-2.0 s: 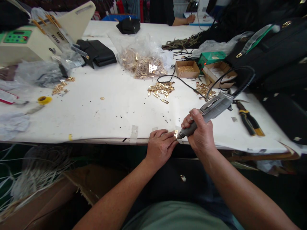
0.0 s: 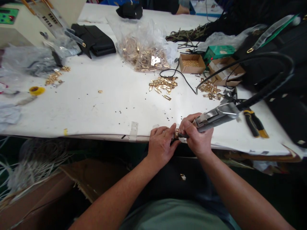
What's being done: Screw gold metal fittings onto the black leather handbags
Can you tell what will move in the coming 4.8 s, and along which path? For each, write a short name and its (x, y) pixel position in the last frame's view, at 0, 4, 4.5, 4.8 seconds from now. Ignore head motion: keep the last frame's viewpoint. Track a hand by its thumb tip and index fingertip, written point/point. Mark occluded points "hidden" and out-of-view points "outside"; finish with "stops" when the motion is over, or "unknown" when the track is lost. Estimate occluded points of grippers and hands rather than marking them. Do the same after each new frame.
grey electric screwdriver: (211, 120) (183, 118) stops
black leather handbag: (94, 40) (94, 40) (89, 34) (79, 32)
left hand: (179, 141)/(177, 125) (88, 53)/(91, 59) (72, 40)/(78, 42) (62, 14)/(57, 8)

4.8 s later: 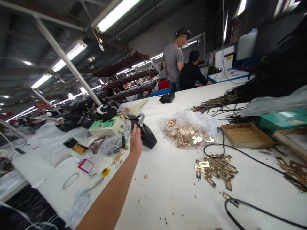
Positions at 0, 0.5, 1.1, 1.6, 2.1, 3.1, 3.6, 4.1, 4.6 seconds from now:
black leather handbag: (144, 133) outside hidden hidden hidden hidden hidden hidden hidden
left hand: (138, 129)/(136, 124) outside unknown

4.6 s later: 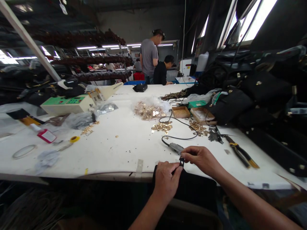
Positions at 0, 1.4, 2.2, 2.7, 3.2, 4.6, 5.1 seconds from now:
black leather handbag: (191, 193) (187, 192) (186, 192) (189, 203) (189, 207) (191, 209) (190, 202)
gold metal fitting: (182, 159) (180, 163) (179, 163) (180, 163) (182, 167) (182, 165) (183, 162)
left hand: (180, 168)/(183, 170) (178, 169)/(181, 166) (177, 168)/(179, 164) (180, 169)/(181, 166) (182, 171)/(182, 168) (181, 166)/(183, 168) (180, 161)/(182, 163)
right hand: (182, 154)/(181, 157) (179, 157)/(179, 165) (179, 158)/(178, 165) (182, 164)/(178, 159) (185, 165)/(181, 164) (185, 166)/(181, 168) (186, 169)/(180, 163)

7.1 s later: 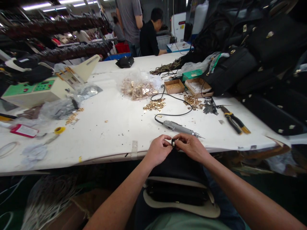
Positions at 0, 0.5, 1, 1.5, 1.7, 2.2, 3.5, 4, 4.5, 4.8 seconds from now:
black leather handbag: (178, 178) (178, 179) (180, 188) (180, 176) (180, 176) (180, 175) (177, 162) (176, 162) (177, 161) (178, 172)
gold metal fitting: (173, 142) (172, 143) (170, 152) (169, 145) stops
left hand: (171, 148)/(172, 140) (170, 149)/(172, 139) (168, 159)/(169, 148) (168, 157)/(172, 151) (168, 157)/(172, 150) (170, 157)/(172, 151) (171, 159)/(172, 150) (172, 160)/(172, 150) (171, 160)/(172, 150) (171, 157)/(172, 150)
right hand: (176, 142)/(172, 141) (174, 142)/(171, 142) (173, 151)/(170, 152) (170, 143)/(168, 143) (170, 142)/(168, 143) (172, 140)/(169, 136) (158, 116)/(156, 117) (160, 117)/(156, 119) (164, 114)/(163, 114) (169, 133)/(170, 134)

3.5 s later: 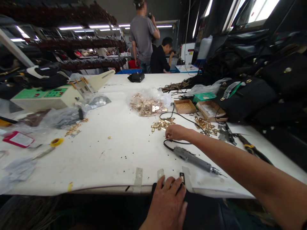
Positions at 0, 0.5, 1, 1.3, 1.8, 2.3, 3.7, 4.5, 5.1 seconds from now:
black leather handbag: (197, 211) (195, 210) (196, 210) outside outside outside outside stops
gold metal fitting plate: hidden hidden hidden (185, 164) (184, 179) stops
right hand: (169, 138)/(166, 139) (171, 140)/(166, 141) (176, 137)/(176, 137) (187, 167)/(188, 168) (191, 187)/(187, 187) (188, 177)/(184, 171) (188, 173)/(184, 171) (187, 174)/(184, 174) (187, 173)/(184, 175)

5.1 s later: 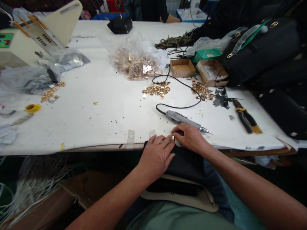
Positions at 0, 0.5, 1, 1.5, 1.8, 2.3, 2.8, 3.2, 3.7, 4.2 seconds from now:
grey electric screwdriver: (185, 121) (185, 121) (188, 119) (237, 85) (248, 86) (237, 86) (220, 114) (204, 123) stops
black leather handbag: (181, 171) (181, 171) (180, 164) (181, 166) (181, 165) (182, 164) (181, 172) (181, 175) stops
right hand: (175, 133)/(173, 135) (175, 133)/(172, 134) (182, 126)/(181, 118) (237, 85)/(224, 88) (228, 83)/(227, 90) (220, 83)/(219, 91) (212, 101)/(208, 111) (198, 110)/(195, 118) (195, 111)/(194, 120) (195, 113)/(193, 122)

